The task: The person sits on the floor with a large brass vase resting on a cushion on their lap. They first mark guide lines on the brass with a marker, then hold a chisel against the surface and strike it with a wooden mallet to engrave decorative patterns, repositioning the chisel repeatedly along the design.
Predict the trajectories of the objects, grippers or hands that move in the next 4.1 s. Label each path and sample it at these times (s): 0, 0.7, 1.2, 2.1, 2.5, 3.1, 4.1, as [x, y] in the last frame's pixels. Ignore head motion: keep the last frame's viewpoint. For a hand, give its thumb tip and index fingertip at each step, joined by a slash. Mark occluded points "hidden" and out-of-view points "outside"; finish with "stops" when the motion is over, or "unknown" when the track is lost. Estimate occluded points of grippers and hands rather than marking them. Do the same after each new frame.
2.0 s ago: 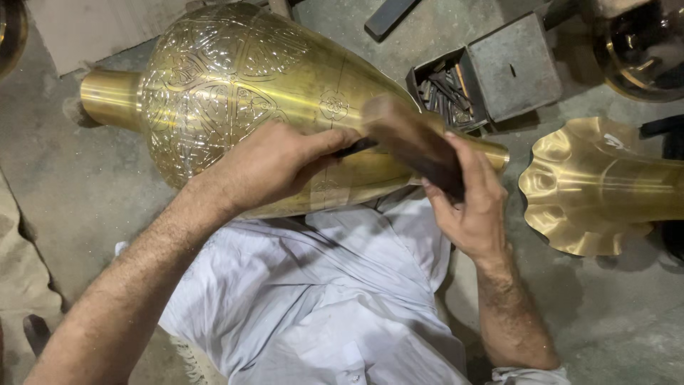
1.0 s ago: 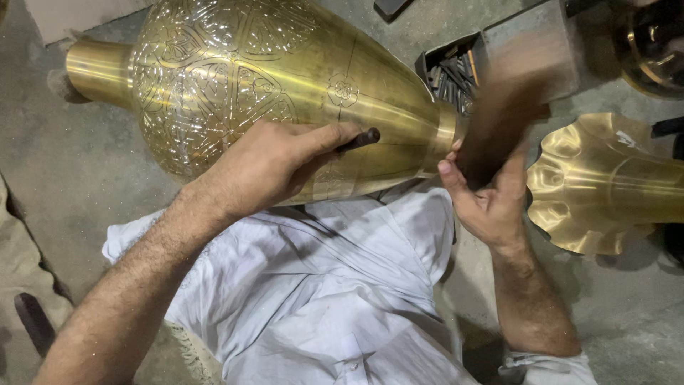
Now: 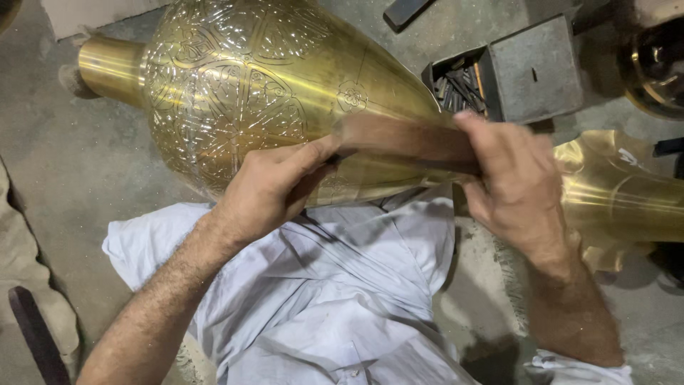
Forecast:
large engraved brass vase: [286, 98] [286, 98] [286, 98] [286, 98] [235, 65] [241, 69] [243, 70]
dark metal chisel: [336, 157] hidden hidden [289, 182] [329, 210] [356, 213] [341, 215]
flat wooden mallet: [417, 142] [403, 111] [379, 110] [445, 190] [454, 165] [462, 162] [469, 159]
left hand: [330, 174]/[341, 143] [306, 155]/[308, 130] [287, 160]/[279, 139] [302, 198]/[292, 172] [338, 226]/[331, 199] [367, 229]/[361, 205] [348, 229]/[347, 206]
right hand: [453, 162]/[475, 112] [482, 112]/[468, 41] [451, 92]/[436, 15] [395, 200]/[413, 187] [396, 199]/[406, 190] [405, 201]/[411, 189] [413, 185]/[420, 177]

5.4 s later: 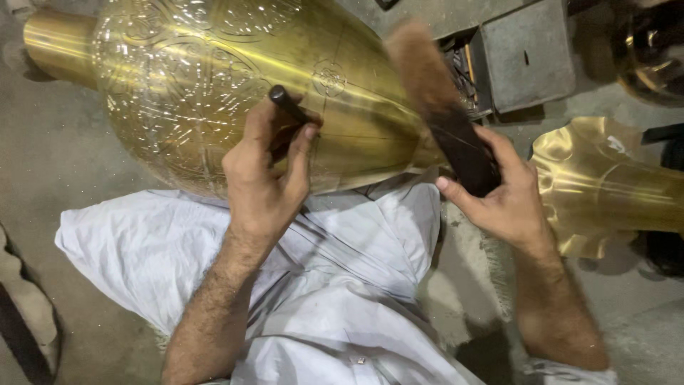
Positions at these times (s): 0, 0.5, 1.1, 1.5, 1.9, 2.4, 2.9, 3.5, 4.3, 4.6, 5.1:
dark metal chisel: [293, 108] [283, 111] [296, 115] [290, 107] [299, 106] [307, 115] [314, 115] [323, 121] [331, 122] [336, 135] [342, 137]
flat wooden mallet: [445, 110] [405, 59] [307, 75] [275, 33] [269, 29] [317, 78] [328, 72] [356, 89] [354, 59] [372, 108] [378, 107]
left hand: [308, 127]/[288, 95] [299, 128]/[278, 96] [304, 128]/[275, 93] [303, 126]/[282, 93] [309, 129]/[294, 97] [311, 132]/[298, 104] [319, 136]/[311, 107] [321, 137]/[318, 107] [326, 147]/[328, 118] [329, 146]/[334, 117] [333, 152]/[338, 126]
right hand: [444, 183]/[471, 133] [463, 140]/[452, 52] [408, 97]/[343, 28] [412, 104]/[363, 20] [414, 114]/[368, 25] [417, 120]/[369, 46] [429, 126]/[396, 51] [429, 136]/[407, 59] [441, 160]/[436, 93] [441, 146]/[447, 96] [439, 165]/[463, 110]

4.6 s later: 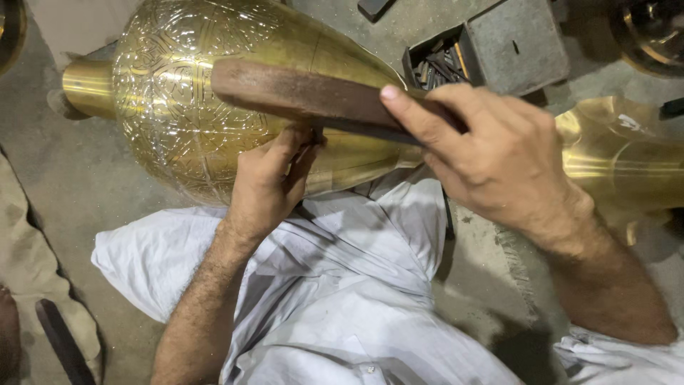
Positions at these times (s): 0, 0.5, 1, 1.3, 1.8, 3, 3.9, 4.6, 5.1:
dark metal chisel: [317, 136] [324, 137] [327, 137] [333, 136] [339, 161] [258, 118] [358, 92] [355, 96] [358, 103]
flat wooden mallet: [337, 104] [345, 103] [367, 94] [405, 77] [374, 140] [454, 179] [437, 192] [445, 133] [490, 85]
left hand: [313, 147]/[312, 119] [318, 152]/[319, 127] [319, 154]/[325, 127] [322, 157]/[329, 133] [331, 170]/[345, 147] [274, 142]/[265, 106] [345, 120]/[360, 93] [337, 113]/[344, 106] [333, 119]/[368, 100]
right hand: [410, 133]/[393, 83] [415, 153]/[416, 95] [428, 165]/[450, 105] [428, 163]/[446, 110] [429, 189]/[448, 142] [432, 230]/[459, 187] [440, 232]/[454, 185] [451, 170]/[474, 112] [441, 146]/[464, 102]

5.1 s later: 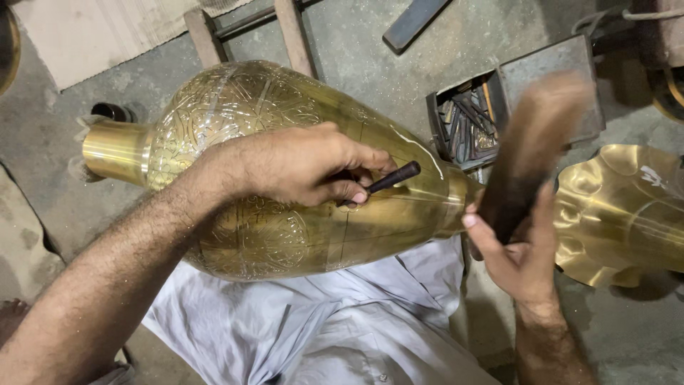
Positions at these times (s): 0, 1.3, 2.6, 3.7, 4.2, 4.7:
dark metal chisel: [385, 182] [386, 174] [363, 166] [357, 169] [345, 175] [338, 184]
flat wooden mallet: [524, 163] [480, 168] [464, 132] [498, 77] [423, 123] [424, 136]
left hand: [359, 202]/[394, 174] [366, 199]/[388, 179] [351, 200]/[362, 164] [351, 201]/[352, 165] [343, 207]/[345, 169] [335, 213]/[329, 174]
right hand: [467, 218]/[494, 176] [470, 214]/[518, 157] [477, 184]/[509, 111] [477, 172]/[499, 103] [473, 162]/[479, 97] [486, 149]/[469, 93]

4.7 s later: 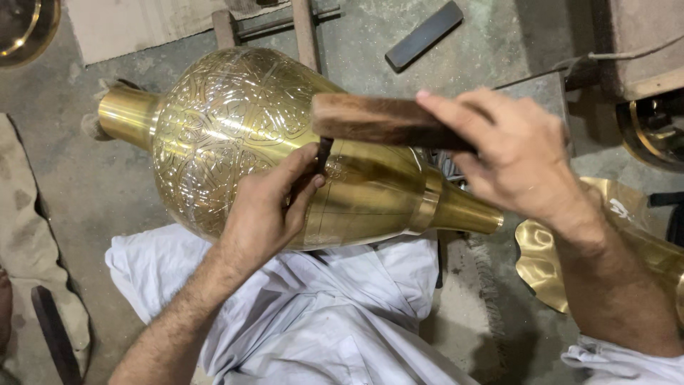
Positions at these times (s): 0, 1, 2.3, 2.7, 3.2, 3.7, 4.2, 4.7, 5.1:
dark metal chisel: [323, 155] [311, 169] [312, 187] [310, 190] [313, 188] [330, 143] [330, 146] [341, 142] [348, 142]
flat wooden mallet: [401, 123] [437, 77] [376, 149] [376, 134] [397, 159] [416, 152] [398, 95] [410, 77] [415, 104]
left hand: [317, 181]/[316, 145] [314, 190]/[311, 158] [316, 201]/[310, 181] [315, 205]/[307, 180] [315, 203]/[306, 175] [339, 165]/[330, 136] [336, 168]/[326, 137] [342, 167]/[339, 134] [345, 170]/[344, 137]
right hand: [454, 142]/[438, 86] [443, 138]/[447, 64] [431, 149]/[398, 116] [437, 156]/[382, 123] [454, 175]/[418, 131] [455, 180]/[426, 133] [454, 111]/[415, 51] [447, 125]/[434, 44] [454, 136]/[439, 67]

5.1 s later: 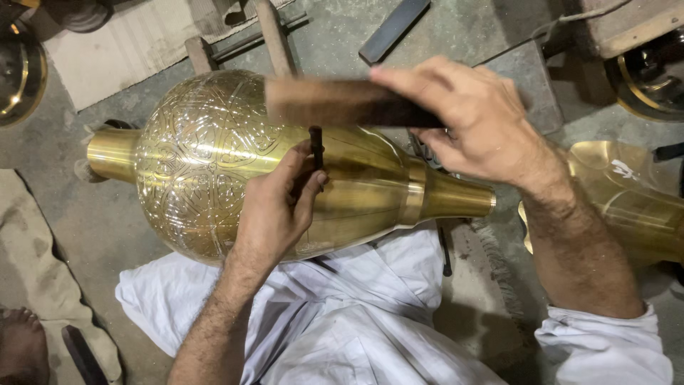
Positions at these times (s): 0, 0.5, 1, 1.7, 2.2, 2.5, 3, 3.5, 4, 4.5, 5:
dark metal chisel: [317, 150] [327, 152] [336, 156] [349, 170] [356, 177] [359, 182] [360, 193] [360, 200] [356, 199] [354, 201] [352, 203]
flat wooden mallet: [369, 105] [400, 65] [384, 122] [420, 154] [455, 175] [484, 162] [427, 192] [434, 202] [464, 203] [484, 202] [421, 210]
left hand: [319, 177]/[313, 146] [326, 178]/[322, 148] [331, 182]/[330, 154] [339, 191]/[348, 163] [341, 200]/[355, 173] [342, 201]/[359, 175] [341, 208]/[363, 184] [338, 213]/[363, 191] [333, 215]/[358, 192] [327, 214]/[355, 192] [321, 219]/[352, 194]
right hand: [416, 130]/[380, 68] [417, 135]/[414, 71] [419, 141]/[407, 89] [448, 185]/[455, 135] [444, 203]/[483, 151] [443, 211]/[463, 171] [442, 223]/[473, 187] [441, 230]/[464, 195] [440, 230]/[478, 194] [437, 234]/[467, 196] [434, 243]/[461, 201]

